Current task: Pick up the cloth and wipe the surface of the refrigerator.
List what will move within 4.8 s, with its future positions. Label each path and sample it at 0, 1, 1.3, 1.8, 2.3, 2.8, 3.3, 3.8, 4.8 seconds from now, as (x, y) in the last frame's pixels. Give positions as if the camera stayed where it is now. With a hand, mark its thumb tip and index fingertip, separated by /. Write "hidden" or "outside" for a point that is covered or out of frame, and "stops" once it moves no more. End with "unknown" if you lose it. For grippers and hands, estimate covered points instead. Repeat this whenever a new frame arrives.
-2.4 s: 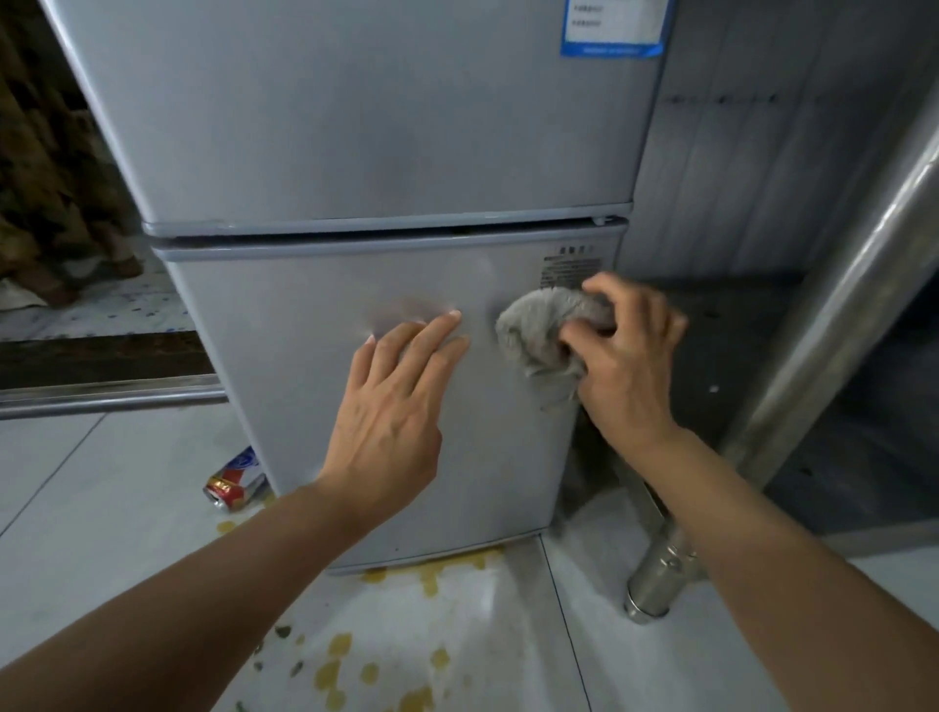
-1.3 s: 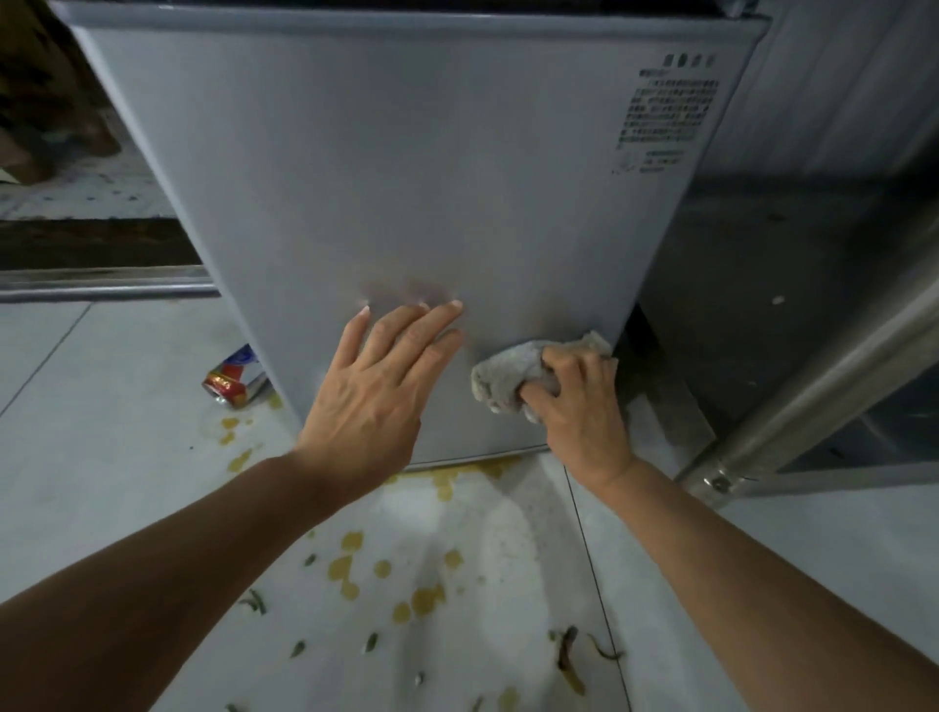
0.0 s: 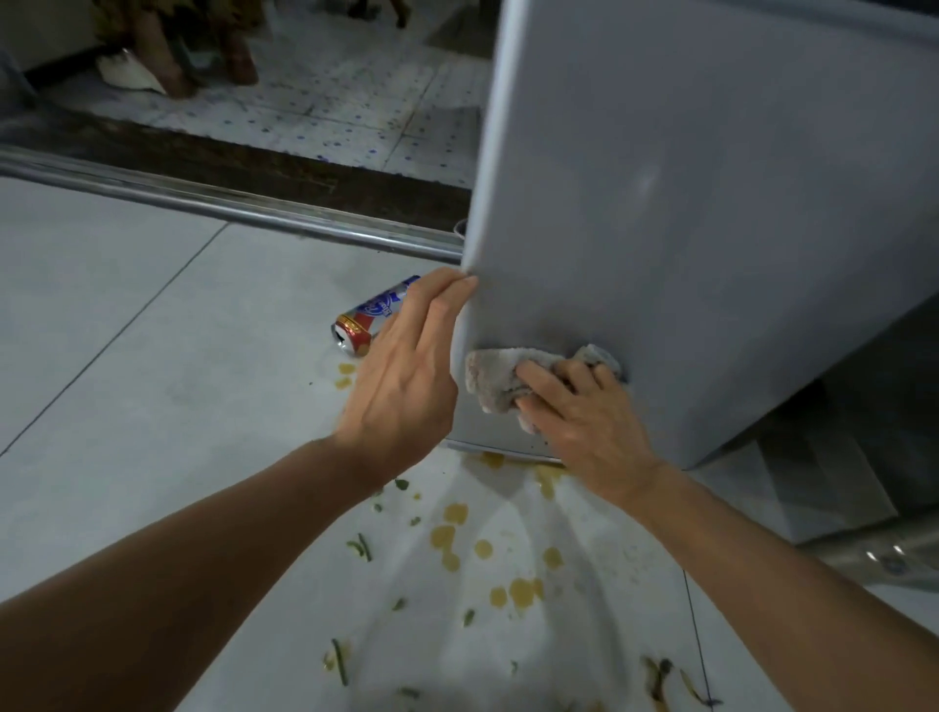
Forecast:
gray cleaning cloth: (537, 379) (476, 336) (465, 424) (523, 377) (529, 415) (557, 447) (599, 457) (651, 440) (735, 432)
left hand: (432, 357)/(465, 283) (394, 419)/(389, 335) (384, 431)/(379, 354) (422, 432)/(432, 356) (450, 428)/(449, 364) (471, 445)/(451, 372) (512, 466)/(531, 402) (550, 461)/(607, 423) (629, 439)/(648, 425)
right hand: (537, 393)/(525, 394) (459, 366)/(448, 351) (471, 466)/(439, 435) (519, 398)/(513, 386) (542, 444)/(516, 428) (583, 490)/(557, 466) (630, 499)/(598, 474) (664, 484)/(644, 457) (725, 473)/(745, 441)

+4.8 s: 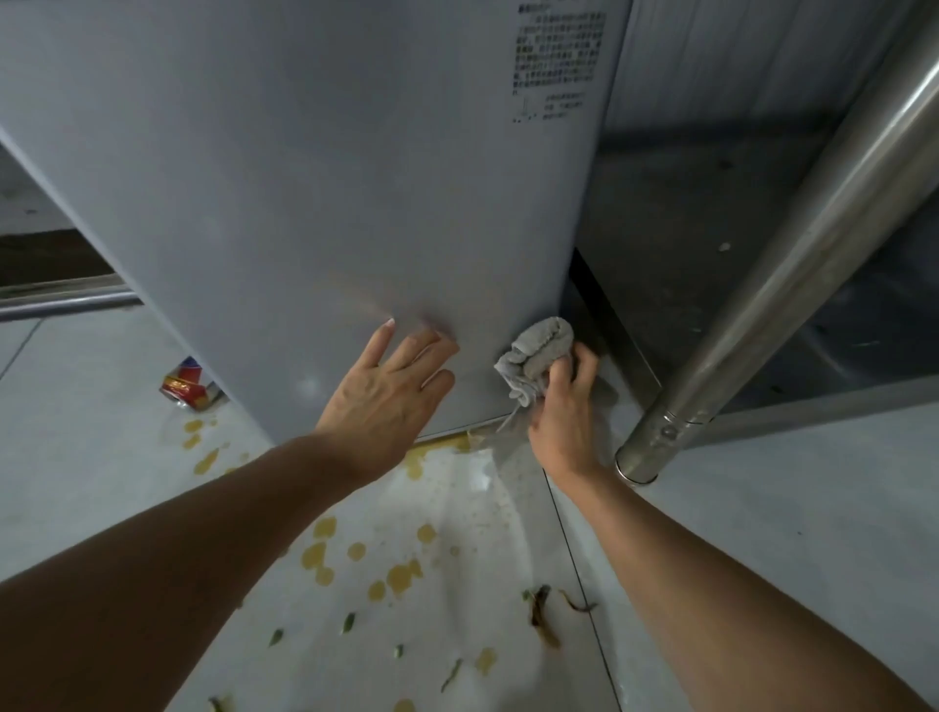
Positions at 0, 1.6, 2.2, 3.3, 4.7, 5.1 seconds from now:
gray cleaning cloth: (537, 360) (490, 415) (372, 447) (304, 497) outside outside
left hand: (399, 408)/(431, 386) (330, 455)/(366, 428) (271, 464)/(312, 429) (145, 478)/(188, 427) unknown
right hand: (541, 400)/(545, 365) (494, 397)/(484, 410) (370, 424)/(358, 434) (310, 491)/(294, 453) unknown

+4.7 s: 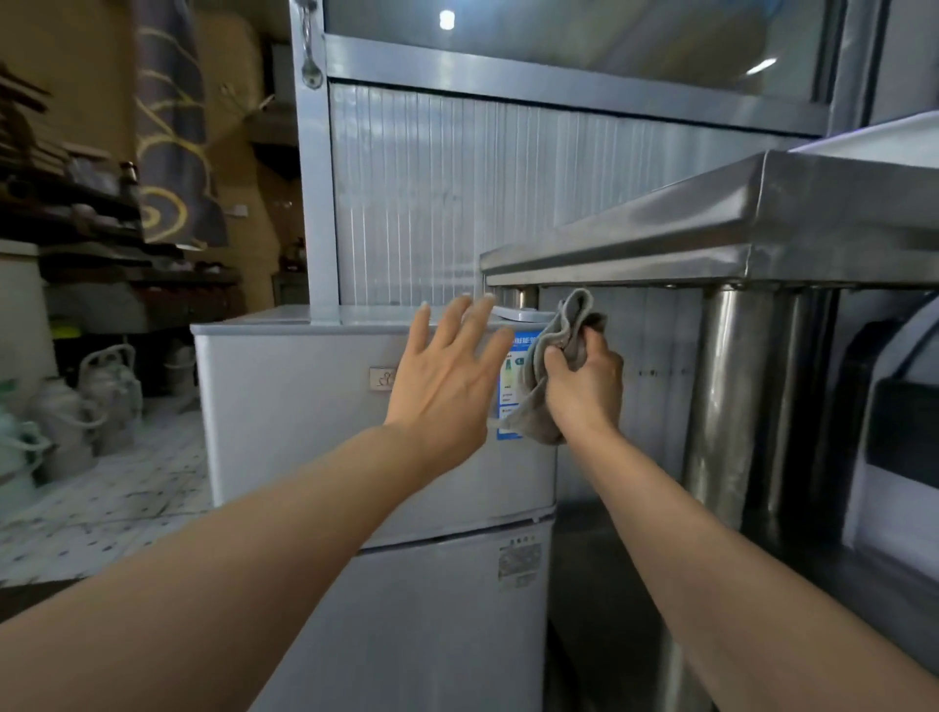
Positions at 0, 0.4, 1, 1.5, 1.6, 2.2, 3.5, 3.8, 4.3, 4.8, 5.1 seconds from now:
gray cleaning cloth: (555, 367) (549, 368) (547, 471) (547, 527) (547, 542) (540, 657) outside outside outside outside outside
left hand: (471, 389)/(510, 318) (484, 396)/(495, 324) (456, 508)/(497, 443) (453, 579)/(490, 529) (453, 591)/(489, 540) (426, 670)/(475, 626) outside outside outside outside outside/(31, 563)
right hand: (551, 343)/(568, 325) (551, 334)/(551, 339) (553, 448)/(568, 434) (548, 512)/(570, 492) (546, 529)/(565, 508) (534, 653)/(563, 634) outside outside outside outside (212, 667)/(244, 645)

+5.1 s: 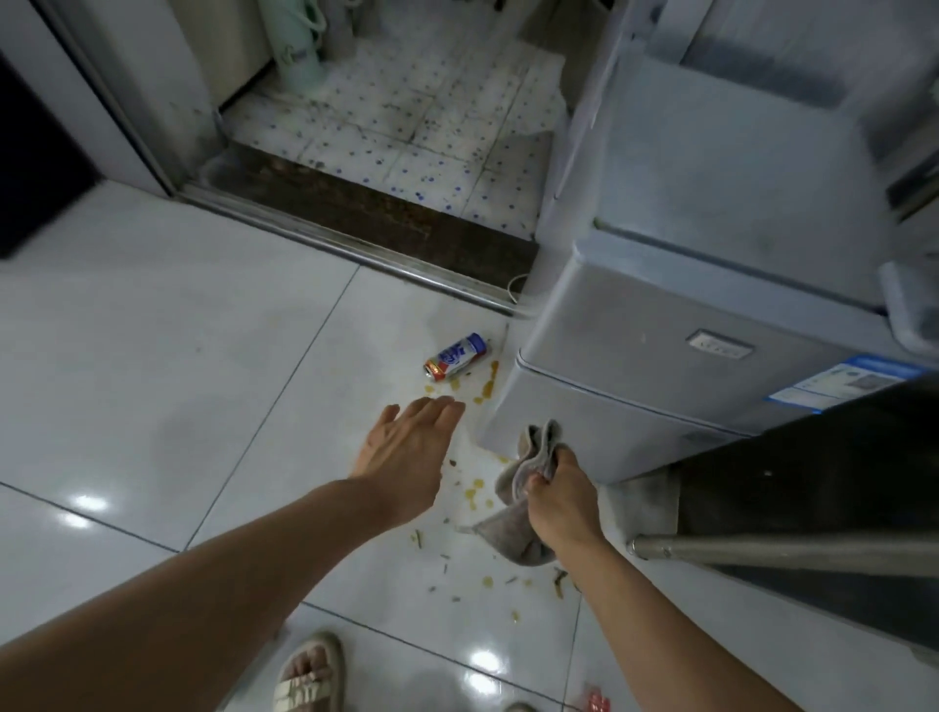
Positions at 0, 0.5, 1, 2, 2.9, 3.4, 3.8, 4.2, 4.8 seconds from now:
gray cleaning cloth: (525, 490) (462, 371) (595, 180) (619, 62) (552, 106) (572, 157) (589, 147) (597, 80) (581, 138)
left hand: (441, 459)/(465, 387) (345, 303)/(373, 198) (454, 91)/outside (566, 13)/(624, 7) (548, 67)/(611, 45) (565, 105)/(614, 64) (585, 130)/(622, 71) (589, 115)/(621, 52) (578, 140)/(604, 95)
right hand: (535, 466)/(542, 446) (478, 341)/(495, 312) (637, 132)/(664, 128) (631, 52)/(661, 66) (543, 112)/(589, 109) (540, 179)/(572, 155) (571, 168)/(587, 151) (585, 90)/(612, 63) (563, 149)/(583, 138)

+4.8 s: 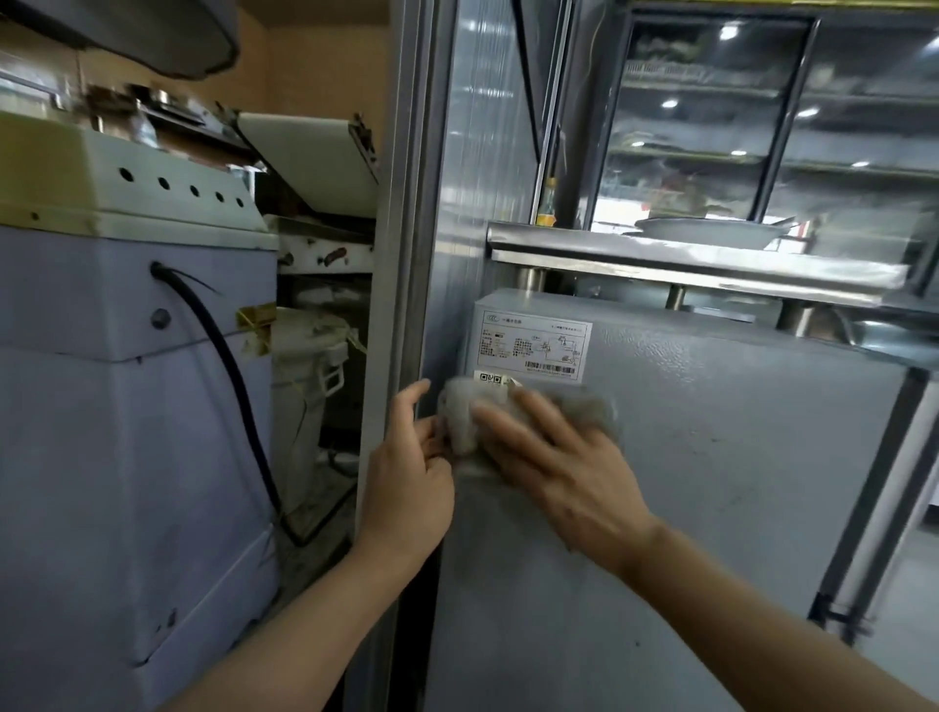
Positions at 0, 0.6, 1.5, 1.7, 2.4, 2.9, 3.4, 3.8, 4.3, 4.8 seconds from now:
gray cleaning cloth: (516, 423) (596, 394) (730, 523) (795, 424) (911, 381) (883, 449) (792, 611) (704, 655) (618, 620) (555, 571)
left hand: (434, 453)/(431, 376) (487, 451)/(496, 357) (647, 416)/(650, 321) (656, 416)/(643, 323) (761, 420)/(776, 339) (745, 438)/(771, 352) (628, 591)/(676, 515) (625, 595)/(659, 506) (508, 595)/(534, 514) (464, 594)/(468, 509)
right hand: (516, 457)/(487, 430) (597, 428)/(573, 389) (731, 562)/(698, 516) (794, 458)/(763, 407) (914, 406)/(905, 362) (885, 500)/(889, 440) (814, 649)/(774, 590) (716, 700)/(675, 650) (628, 651)/(584, 613) (564, 612)/(528, 572)

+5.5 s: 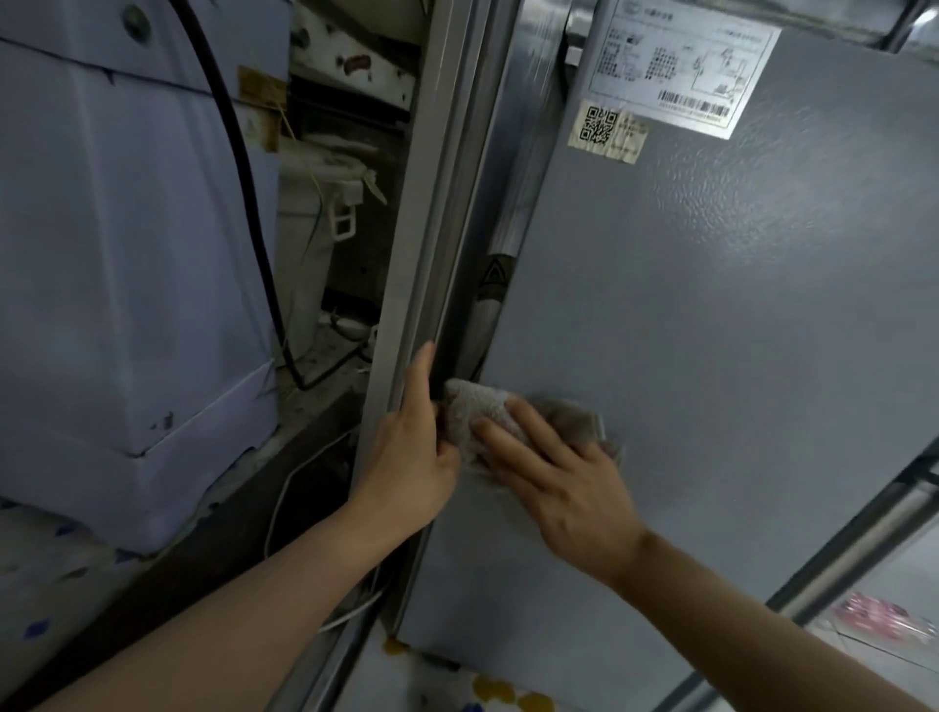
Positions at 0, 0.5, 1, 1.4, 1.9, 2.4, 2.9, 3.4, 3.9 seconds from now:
gray cleaning cloth: (519, 429) (515, 394) (611, 405) (622, 501) (670, 574) (740, 584) (817, 537) (778, 581) (717, 589)
left hand: (456, 435)/(433, 329) (438, 467)/(421, 372) (463, 489)/(463, 405) (498, 526)/(492, 425) (552, 559)/(607, 471) (609, 572)/(672, 489) (639, 571)/(703, 494) (614, 592)/(675, 537) (575, 585)/(618, 524)
right hand: (512, 462)/(485, 433) (515, 434)/(488, 398) (606, 436)/(588, 396) (630, 532)/(601, 491) (690, 608)/(655, 581) (749, 621)/(726, 597) (798, 571)/(818, 539) (784, 611)/(769, 570) (719, 614)/(705, 578)

